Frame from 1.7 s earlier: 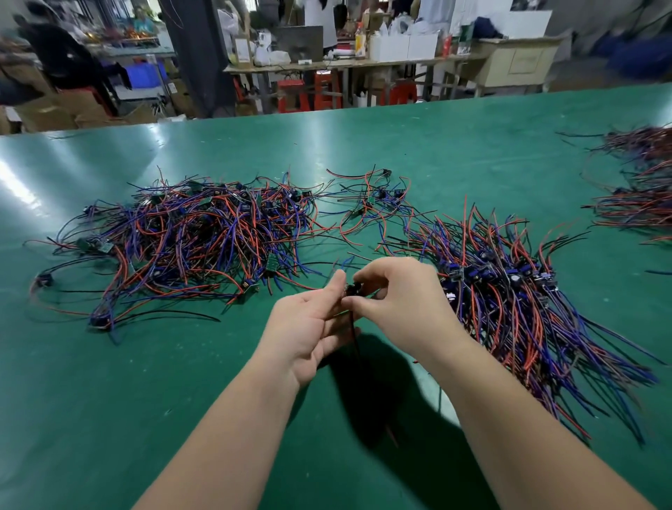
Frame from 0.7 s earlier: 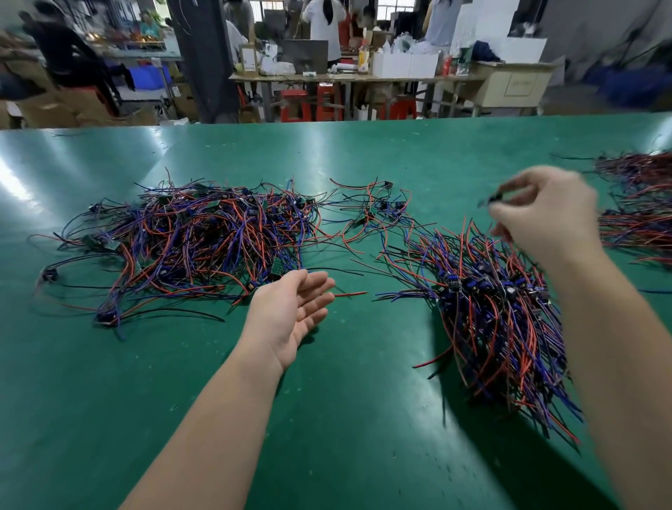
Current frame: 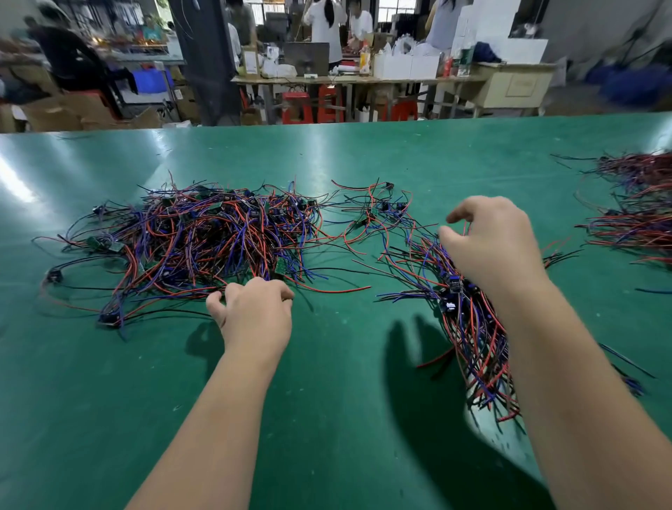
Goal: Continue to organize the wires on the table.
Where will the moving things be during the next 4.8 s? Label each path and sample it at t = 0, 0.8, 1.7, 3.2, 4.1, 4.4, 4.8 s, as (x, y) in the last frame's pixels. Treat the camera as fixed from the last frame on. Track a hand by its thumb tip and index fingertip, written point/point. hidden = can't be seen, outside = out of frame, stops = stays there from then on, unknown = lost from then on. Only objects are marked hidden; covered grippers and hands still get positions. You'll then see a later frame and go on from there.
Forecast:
small circuit module with colored wires: hidden (347, 281) (350, 281) (368, 199) hidden hidden hidden
small circuit module with colored wires: hidden hidden hidden (265, 271) (342, 226) (379, 235) (352, 276)
left hand: (283, 293)/(288, 294) (353, 288)/(327, 213) (336, 263)/(337, 269) (255, 284)/(259, 250) (261, 266)/(262, 250) (289, 266)/(303, 260) (347, 267)/(363, 277)
right hand: (443, 223)/(445, 217) (342, 265)/(333, 262) (354, 274)/(352, 257) (371, 193)/(363, 192) (327, 215)/(325, 218) (383, 226)/(353, 233) (351, 264)/(341, 272)

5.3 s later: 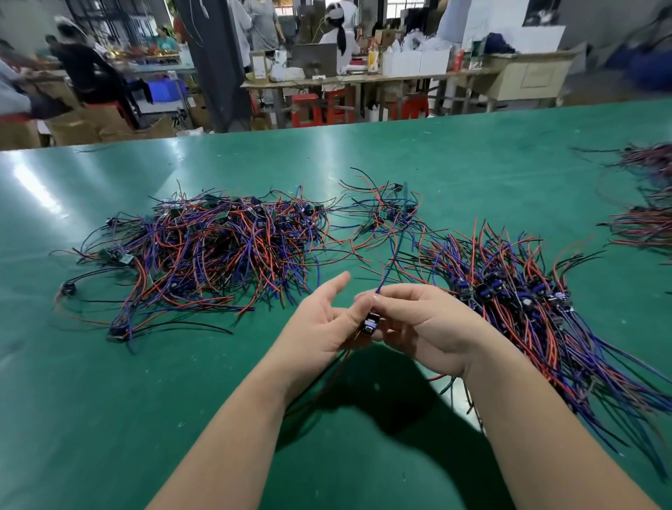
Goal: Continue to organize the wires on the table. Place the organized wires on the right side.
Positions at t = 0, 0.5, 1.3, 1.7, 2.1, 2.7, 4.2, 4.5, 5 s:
small circuit module with colored wires: (371, 323) (390, 365) (369, 316) (354, 279) (367, 287) (403, 368) (393, 236) (503, 283) hidden
left hand: (371, 302)/(356, 273) (404, 357)/(397, 368) (370, 330)/(368, 308) (369, 292)/(343, 286) (391, 302)/(357, 294) (411, 364)/(406, 359) (343, 272)/(365, 289) (334, 276)/(353, 288) (293, 306)/(285, 286)
right hand: (365, 300)/(356, 310) (412, 265)/(420, 266) (412, 262)/(407, 276) (369, 286)/(364, 289) (380, 270)/(369, 266) (416, 261)/(419, 280) (386, 252)/(388, 225) (492, 283)/(504, 272) (433, 261)/(453, 224)

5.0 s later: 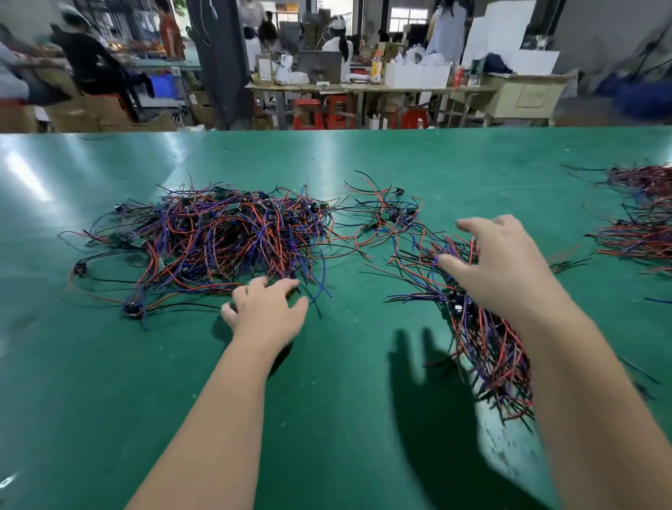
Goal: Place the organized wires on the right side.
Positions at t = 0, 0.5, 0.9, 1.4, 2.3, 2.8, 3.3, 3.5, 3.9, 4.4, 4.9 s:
small circuit module with colored wires: hidden (305, 279) (328, 276) (326, 248) (365, 294) (383, 284) (387, 298) (383, 303) (385, 356) (375, 364) (364, 267)
left hand: (301, 294)/(293, 276) (301, 279)/(305, 294) (382, 347)/(370, 354) (318, 243)/(340, 254) (387, 311)/(356, 297) (360, 292)/(375, 296) (348, 306)/(360, 301) (386, 296)/(387, 298) (400, 350)/(386, 340) (391, 366)/(402, 360) (356, 267)/(353, 271)
right hand: (438, 255)/(457, 223) (337, 303)/(337, 319) (341, 296)/(344, 288) (356, 284)/(344, 277) (361, 283)/(365, 284) (380, 268)/(386, 268) (386, 276)/(379, 275) (380, 282)/(381, 282) (415, 254)/(424, 252) (432, 246)/(441, 257) (356, 302)/(366, 276)

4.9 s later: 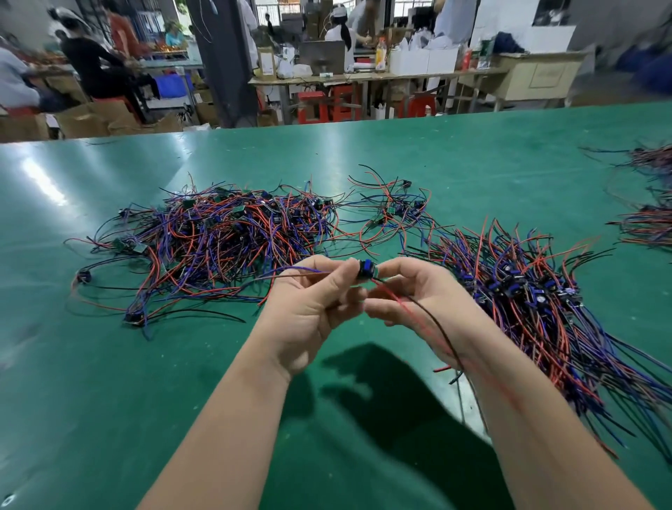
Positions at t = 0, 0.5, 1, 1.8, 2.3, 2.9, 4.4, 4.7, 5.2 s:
small circuit module with colored wires: (366, 270) (398, 263) (391, 315) (383, 346) (412, 237) (527, 279) hidden hidden hidden
tangled pile of wired modules: (225, 246) (225, 246) (225, 246) (225, 246) (225, 246) (225, 246) (221, 243) (224, 248) (227, 271)
left hand: (357, 271)/(354, 276) (401, 299)/(399, 289) (397, 308)/(394, 306) (399, 338)/(393, 344) (321, 250)/(371, 283) (325, 303)/(319, 276) (273, 275)/(268, 281) (288, 303)/(289, 309) (299, 306)/(233, 340)
right hand: (359, 307)/(369, 279) (401, 249)/(390, 250) (375, 283)/(379, 283) (443, 242)/(423, 266) (399, 245)/(401, 226) (529, 276)/(534, 267) (366, 297)/(362, 299) (371, 302)/(362, 309) (375, 300)/(367, 294)

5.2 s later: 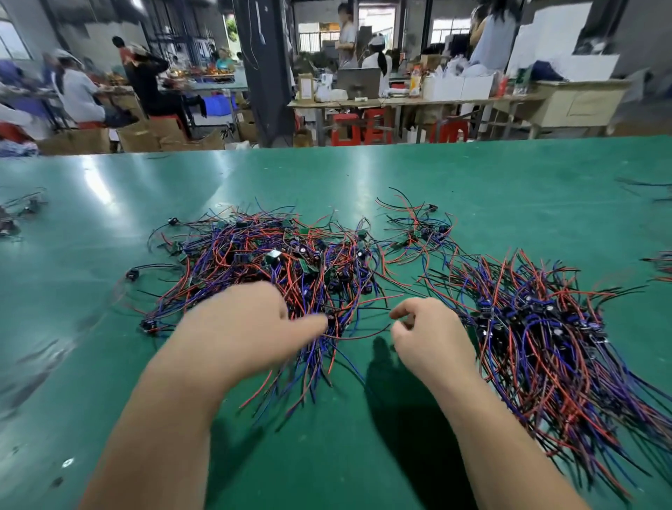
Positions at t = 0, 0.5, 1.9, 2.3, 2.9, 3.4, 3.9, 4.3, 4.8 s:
small circuit module with colored wires: hidden hidden (296, 245) (322, 239) (319, 259) (388, 309) (407, 364) (402, 383) (382, 293)
left hand: (325, 317)/(266, 343) (310, 282)/(296, 296) (301, 251)/(296, 241) (326, 258)/(315, 229) (331, 291)/(337, 240) (387, 302)/(380, 288) (412, 362)/(415, 357) (408, 390)/(429, 380) (381, 297)/(377, 290)
right hand: (396, 319)/(388, 312) (312, 377)/(300, 346) (397, 304)/(382, 302) (390, 289)/(381, 273) (360, 341)/(346, 332) (389, 292)/(377, 295) (435, 270)/(439, 266) (455, 259)/(473, 276) (391, 312)/(397, 298)

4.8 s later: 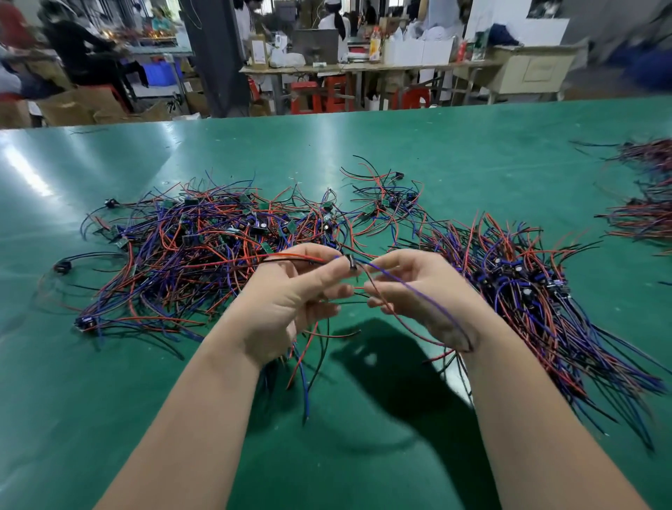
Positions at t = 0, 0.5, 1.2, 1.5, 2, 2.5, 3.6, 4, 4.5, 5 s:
small circuit module with colored wires: (350, 264) (366, 257) (375, 295) (374, 334) (376, 376) (357, 297) hidden hidden hidden hidden
small circuit module with colored wires: hidden hidden hidden hidden hidden hidden hidden (310, 266) (352, 263) (376, 282)
left hand: (348, 269)/(343, 261) (380, 276)/(356, 264) (377, 290)/(357, 277) (387, 328)/(377, 307) (388, 368)/(400, 346) (347, 282)/(363, 284) (334, 284)/(296, 283) (315, 259)/(307, 261) (371, 272)/(359, 246) (382, 278)/(371, 271)
right hand: (361, 284)/(366, 269) (381, 242)/(376, 249) (356, 266)/(359, 271) (381, 254)/(384, 255) (423, 231)/(417, 229) (349, 300)/(343, 281) (412, 247)/(406, 244) (360, 276)/(352, 276) (359, 257)/(351, 267) (374, 262)/(369, 261)

